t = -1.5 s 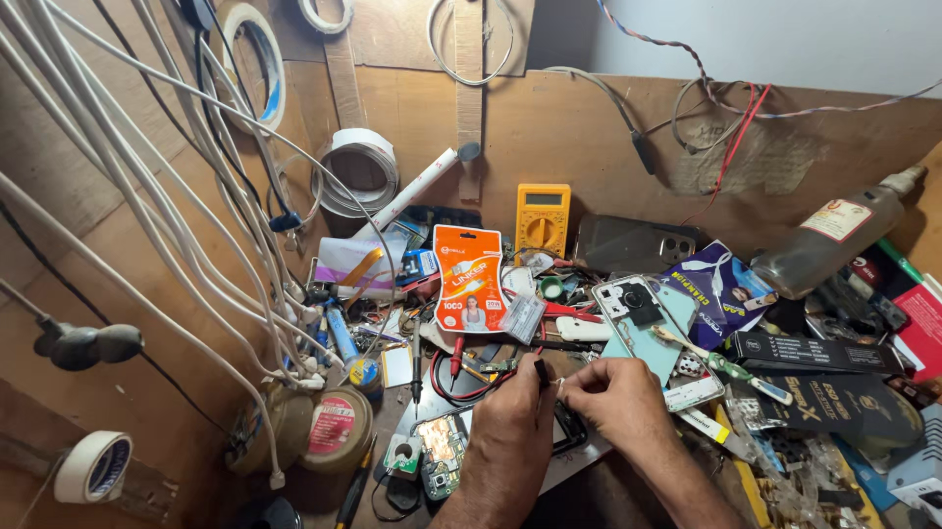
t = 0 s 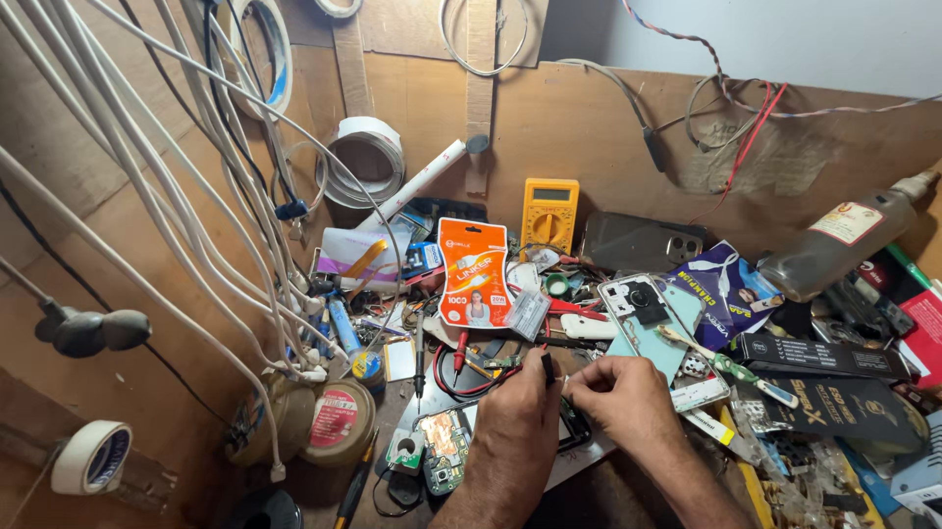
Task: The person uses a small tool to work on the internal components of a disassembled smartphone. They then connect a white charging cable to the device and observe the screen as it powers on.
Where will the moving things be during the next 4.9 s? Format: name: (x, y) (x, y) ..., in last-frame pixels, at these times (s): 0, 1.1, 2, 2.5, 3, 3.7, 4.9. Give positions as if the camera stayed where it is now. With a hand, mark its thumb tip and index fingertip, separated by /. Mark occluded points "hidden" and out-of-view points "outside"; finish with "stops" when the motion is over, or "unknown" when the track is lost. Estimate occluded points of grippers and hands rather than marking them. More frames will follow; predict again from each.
black tweezers: (548, 369) (547, 368) (531, 364) (501, 362) stops
left hand: (557, 382)/(546, 370) (556, 379)/(548, 372) (547, 375)/(537, 366) (532, 379)/(524, 365) (533, 381)/(522, 370) (529, 379)/(522, 369) (537, 377)/(537, 367)
right hand: (571, 389)/(578, 387) (570, 389)/(578, 388) (568, 390)/(579, 392) (566, 390)/(577, 390) (569, 390)/(575, 390) (575, 384)/(581, 391) (594, 390)/(591, 391)

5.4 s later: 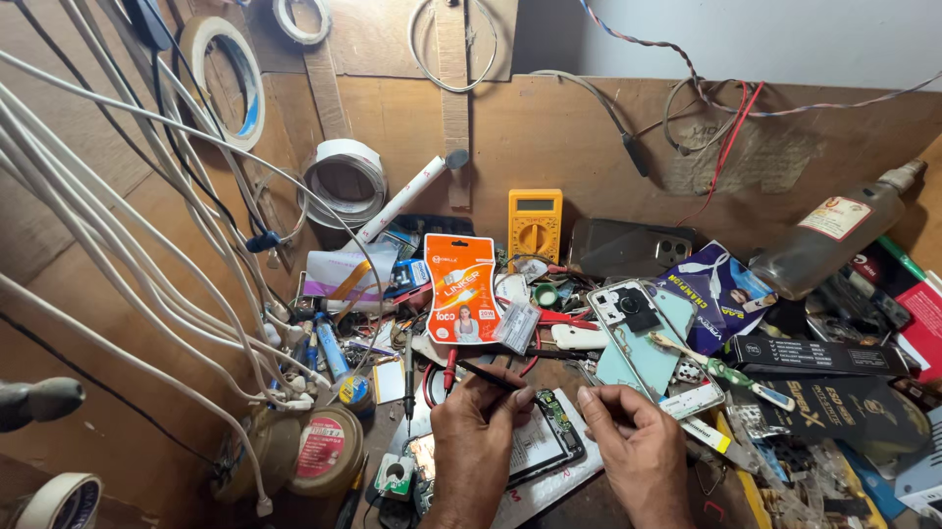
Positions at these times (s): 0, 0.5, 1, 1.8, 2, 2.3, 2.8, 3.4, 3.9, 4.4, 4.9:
right hand: (585, 398)/(585, 402) (583, 397)/(583, 400) (582, 398)/(582, 403) (580, 399)/(581, 404) (573, 399)/(574, 398) (554, 394)/(563, 398) stops

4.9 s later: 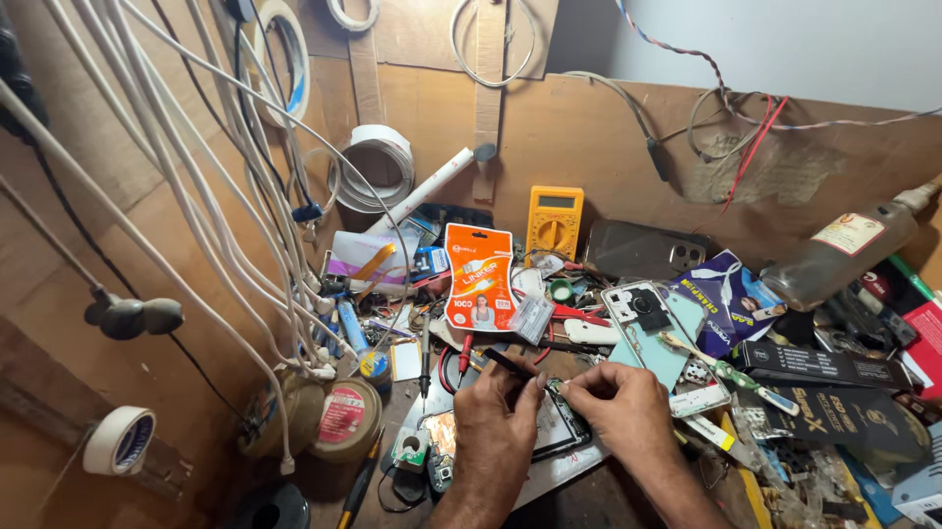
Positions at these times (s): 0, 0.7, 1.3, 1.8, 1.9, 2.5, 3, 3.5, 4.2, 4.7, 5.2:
black tweezers: (512, 364) (514, 364) (487, 339) (508, 355) (508, 356) hidden hidden hidden hidden (496, 364) (496, 364)
left hand: (543, 377)/(538, 373) (543, 375)/(538, 372) (519, 357)/(514, 351) (475, 386)/(481, 382) (476, 386)/(483, 380) (547, 380)/(533, 377) (550, 389)/(537, 378) (544, 384)/(535, 372) (547, 384)/(538, 378) (555, 455)/(529, 366) (553, 456)/(527, 379)

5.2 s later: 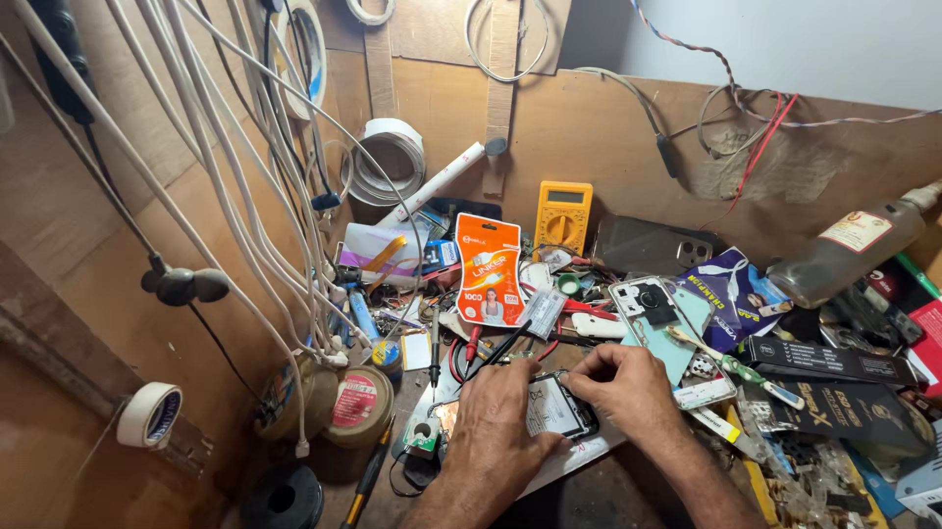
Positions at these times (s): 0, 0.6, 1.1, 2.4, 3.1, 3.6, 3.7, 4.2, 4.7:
left hand: (559, 444)/(533, 369) (563, 446)/(538, 358) (560, 451)/(536, 368) (569, 443)/(542, 372) (581, 454)/(548, 386) (581, 465)/(541, 378) (579, 464)/(540, 374) (580, 462)/(541, 366) (575, 463)/(545, 367)
right hand: (570, 381)/(580, 379) (593, 369)/(599, 372) (622, 385)/(623, 386) (617, 392)/(617, 394) (621, 390)/(620, 392) stops

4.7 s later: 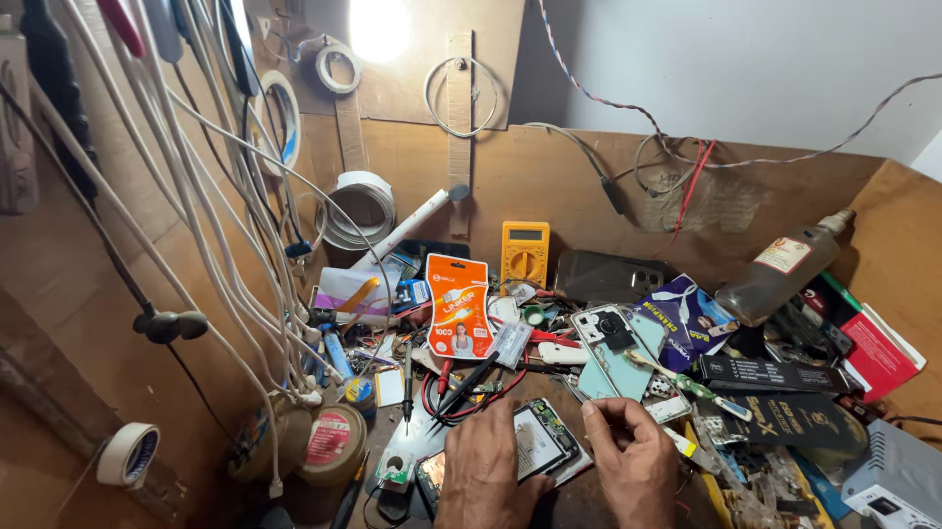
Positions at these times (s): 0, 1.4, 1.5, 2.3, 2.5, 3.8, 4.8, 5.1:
white phone midframe with black patch: (630, 366) (630, 366) (630, 366) (632, 366) (629, 365) (606, 390) (566, 427) (566, 424)
green and white toothbrush: (690, 386) (681, 377) (683, 369) hidden hidden hidden (712, 426) (712, 426)
left hand: (547, 487)/(513, 395) (559, 474)/(516, 394) (556, 465)/(510, 397) (540, 428)/(532, 423) (568, 455)/(563, 452) (562, 458)/(548, 429) (545, 437)/(521, 409) (539, 422)/(518, 401)
right hand: (590, 411)/(593, 412) (668, 375)/(674, 367) (671, 370)/(683, 358) (629, 382)/(667, 350) (614, 396)/(663, 355) (604, 441)/(655, 381) (579, 483)/(615, 410) (577, 483)/(617, 410)

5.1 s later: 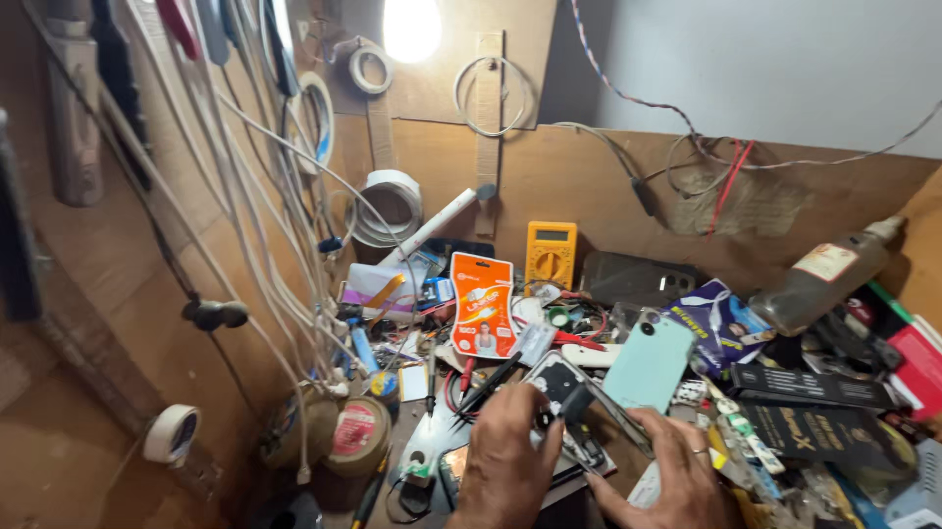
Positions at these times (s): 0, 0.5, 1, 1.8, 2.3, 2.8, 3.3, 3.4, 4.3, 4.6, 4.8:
opened smartphone with exposed battery: (515, 460) (515, 460) (520, 469) (519, 469) (523, 467) (532, 465) (541, 457) stops
white phone midframe with black patch: (587, 422) (567, 450) (534, 462) (521, 470) (526, 467) (533, 462) (542, 454) stops
left hand: (560, 418)/(539, 396) (452, 377)/(442, 366) (423, 395)/(413, 382) (446, 428)/(436, 406) (456, 436)/(448, 417) (465, 440)/(452, 421) (473, 458)/(453, 417) (469, 458)/(445, 411) (471, 480)/(449, 408) (476, 477)/(462, 404) (475, 477)/(462, 403)
right hand: (596, 482)/(640, 411) (600, 504)/(593, 395) (577, 508)/(548, 420) (564, 512)/(523, 408) (561, 512)/(518, 411) (564, 513)/(542, 403) (567, 511)/(569, 402) stops

